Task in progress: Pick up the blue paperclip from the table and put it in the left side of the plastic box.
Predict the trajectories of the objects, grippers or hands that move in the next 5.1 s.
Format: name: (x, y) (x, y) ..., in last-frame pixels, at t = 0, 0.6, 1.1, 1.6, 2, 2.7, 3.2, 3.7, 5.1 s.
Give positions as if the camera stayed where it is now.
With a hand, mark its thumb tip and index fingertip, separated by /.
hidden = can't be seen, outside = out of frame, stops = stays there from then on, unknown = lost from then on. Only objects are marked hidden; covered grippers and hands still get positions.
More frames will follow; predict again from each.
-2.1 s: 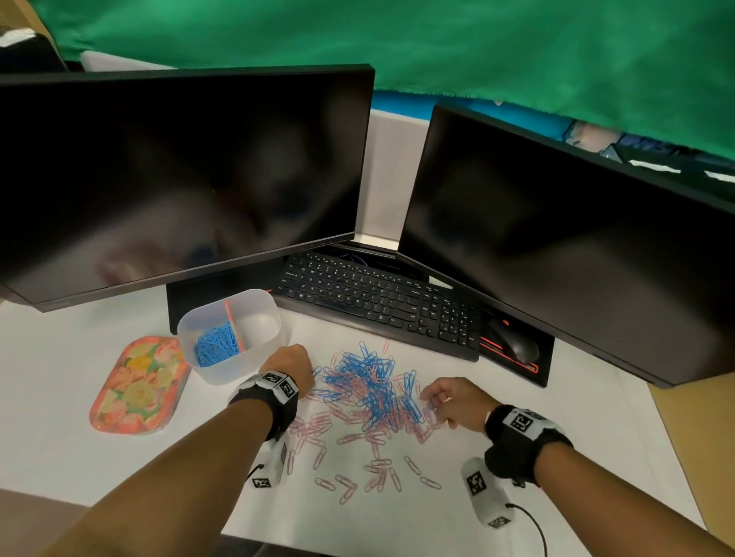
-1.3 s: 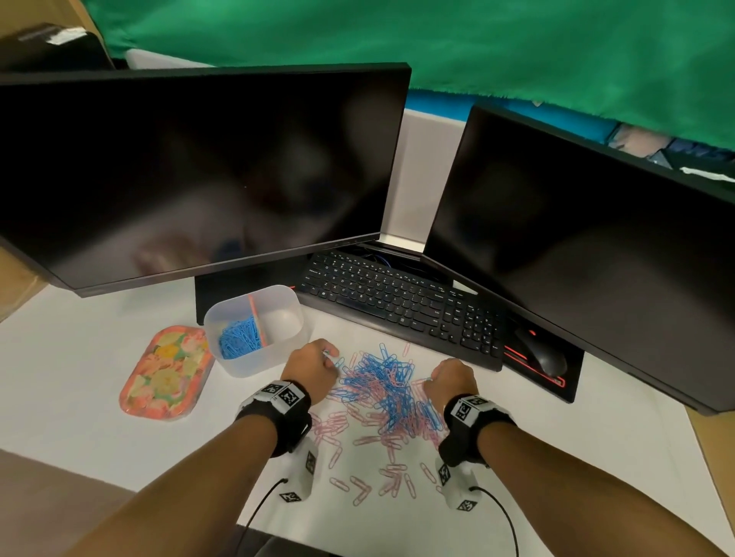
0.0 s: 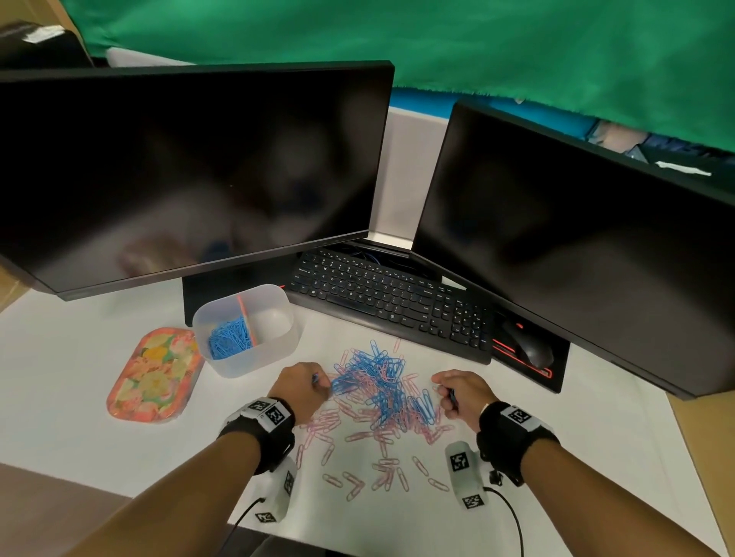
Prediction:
bunch of blue paperclips: (316, 380) (305, 373) (297, 362) (284, 337) (218, 336) hidden hidden hidden hidden
bunch of blue paperclips: (451, 397) (428, 395) (429, 392) (355, 373) (245, 335) hidden hidden hidden hidden
bunch of blue paperclips: hidden hidden hidden hidden hidden hidden hidden (336, 401) (320, 386)
left hand: (323, 388)/(326, 392) (322, 376)/(330, 377) (314, 370)/(314, 370) (280, 342)/(286, 338) (210, 329)/(217, 327) (278, 333)/(290, 330) (335, 382)/(338, 372) (325, 397)/(327, 399) (308, 377)/(322, 380)
right hand: (445, 384)/(435, 384) (440, 402)/(435, 397) (427, 398)/(419, 393) (342, 356)/(340, 368) (240, 328)/(233, 332) (362, 339)/(356, 336) (434, 403)/(425, 403) (402, 386)/(393, 378) (391, 364)/(380, 361)

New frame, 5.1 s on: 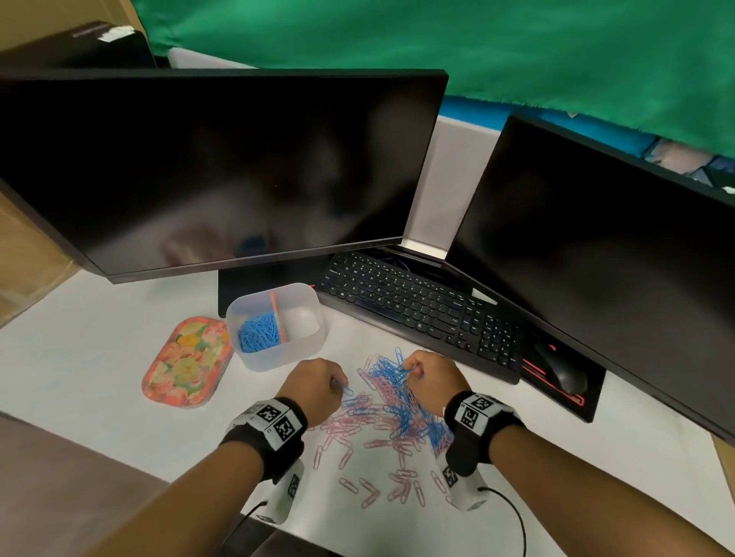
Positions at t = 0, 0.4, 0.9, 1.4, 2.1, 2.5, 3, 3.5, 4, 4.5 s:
bunch of blue paperclips: (343, 389) hidden hidden hidden hidden (345, 398) (370, 395) (361, 389) (352, 383) (343, 376)
bunch of blue paperclips: hidden hidden hidden hidden hidden hidden (419, 413) (442, 416) (433, 406) (399, 373)
left hand: (333, 379)/(346, 383) (336, 380)/(320, 383) (337, 373)/(348, 376) (350, 390)/(346, 389) (334, 385)/(349, 393) (352, 387)/(353, 388) (378, 401)/(385, 402) (382, 404)/(389, 403) (373, 400)/(377, 403) (340, 379)/(352, 372)
right hand: (416, 374)/(404, 370) (409, 377)/(397, 374) (374, 408)/(361, 407) (381, 405)/(367, 400) (422, 395)/(422, 391) (397, 418)/(407, 408) (415, 415)/(414, 421) (437, 399)/(433, 407) (427, 391)/(429, 395) (393, 378)/(398, 360)

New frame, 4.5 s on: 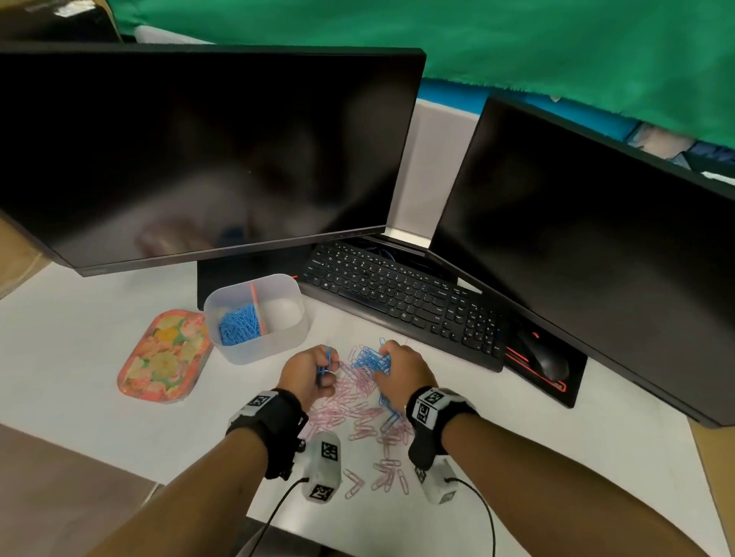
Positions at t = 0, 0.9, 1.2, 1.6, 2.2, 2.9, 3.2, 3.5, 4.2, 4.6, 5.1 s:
bunch of blue paperclips: (325, 368) (300, 358) (247, 323) (226, 296) hidden hidden hidden hidden hidden hidden hidden
bunch of blue paperclips: (382, 363) (398, 347) (331, 313) (250, 288) hidden hidden hidden hidden hidden hidden hidden
bunch of blue paperclips: hidden hidden hidden hidden hidden (376, 358) (376, 358) (371, 359) (369, 363) (376, 360) (349, 346)
left hand: (323, 370)/(334, 363) (311, 336)/(315, 346) (251, 292)/(257, 302) (215, 274)/(233, 277) (257, 281)/(266, 284) (341, 378)/(365, 360) (339, 381)/(355, 362) (339, 380)/(360, 363) (343, 368)/(352, 357) (350, 357)/(362, 353) (344, 322)/(370, 336)
right hand: (377, 368)/(382, 350) (385, 343)/(389, 354) (326, 311)/(329, 321) (247, 291)/(241, 296) (325, 298)/(309, 296) (377, 370)/(393, 344) (372, 362)/(390, 346) (369, 365)/(380, 356) (378, 367)/(382, 370) (380, 371)/(382, 374) (351, 358)/(354, 358)

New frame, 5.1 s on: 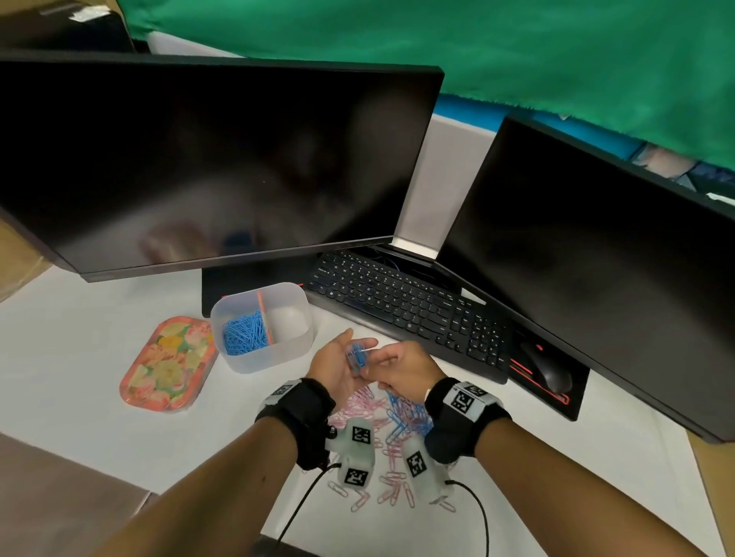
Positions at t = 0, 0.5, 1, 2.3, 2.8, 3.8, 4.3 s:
bunch of blue paperclips: (357, 357) (332, 368) hidden hidden hidden (242, 326) hidden
left hand: (352, 333)/(378, 348) (333, 352)/(337, 356) (359, 377)/(367, 374) (351, 379)/(355, 370) (353, 357)/(368, 354) (233, 298)/(252, 303) (278, 307)/(274, 296)
right hand: (360, 369)/(362, 369) (382, 378)/(388, 363) (393, 387)/(387, 375) (402, 382)/(399, 380) (385, 371)/(393, 369) (349, 304)/(339, 298) (424, 382)/(407, 384)

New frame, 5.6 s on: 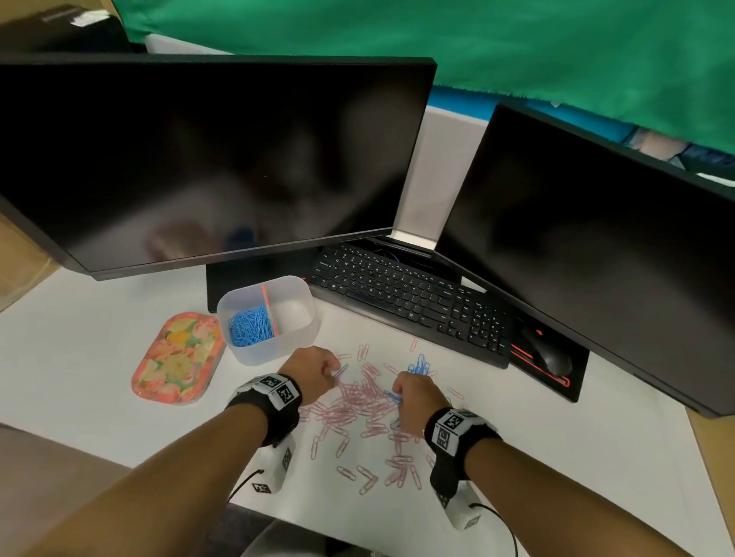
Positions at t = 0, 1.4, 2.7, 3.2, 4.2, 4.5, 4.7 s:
bunch of blue paperclips: (394, 396) (481, 412) (426, 365) (392, 373) (258, 322) hidden hidden
left hand: (334, 376)/(337, 368) (410, 412)/(406, 408) (374, 381)/(388, 373) (395, 352)/(408, 359) (256, 304)/(264, 302) (241, 290)/(247, 297) (267, 289)/(257, 278)
right hand: (411, 404)/(399, 397) (477, 392)/(470, 402) (416, 371)/(422, 379) (414, 361)/(419, 369) (422, 327)/(413, 335) (429, 357)/(423, 363) (438, 365)/(425, 367)

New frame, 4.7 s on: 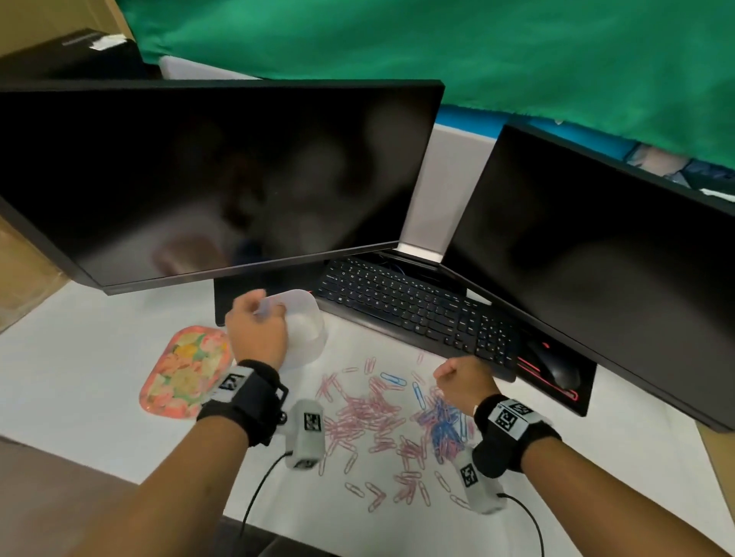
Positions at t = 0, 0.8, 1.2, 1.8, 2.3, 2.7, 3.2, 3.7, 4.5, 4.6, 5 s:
blue paperclip: (393, 379) (393, 379) (397, 379) (397, 380) (398, 380) (398, 380) hidden hidden (406, 399) (402, 391) (402, 386)
bunch of blue paperclips: hidden hidden (496, 380) (491, 389) (487, 397) (483, 403) (489, 424) (493, 423) (461, 409) (468, 408) hidden
left hand: (275, 304)/(266, 293) (390, 370)/(398, 367) (391, 373)/(390, 366) (402, 375)/(399, 368) (393, 362)/(406, 359) (403, 371)/(410, 364) (433, 428)/(434, 429) (415, 425)/(412, 423) (406, 405)/(412, 404) (401, 401)/(410, 400) (399, 395)/(409, 399)
right hand: (446, 379)/(433, 381) (425, 393)/(416, 381) (494, 385)/(482, 386) (480, 410)/(481, 404) (446, 426)/(441, 425) (461, 404)/(459, 407) (487, 410)/(477, 408) (473, 432)/(475, 428) (466, 408)/(462, 407) (469, 408)/(467, 408) (488, 411)/(475, 409)

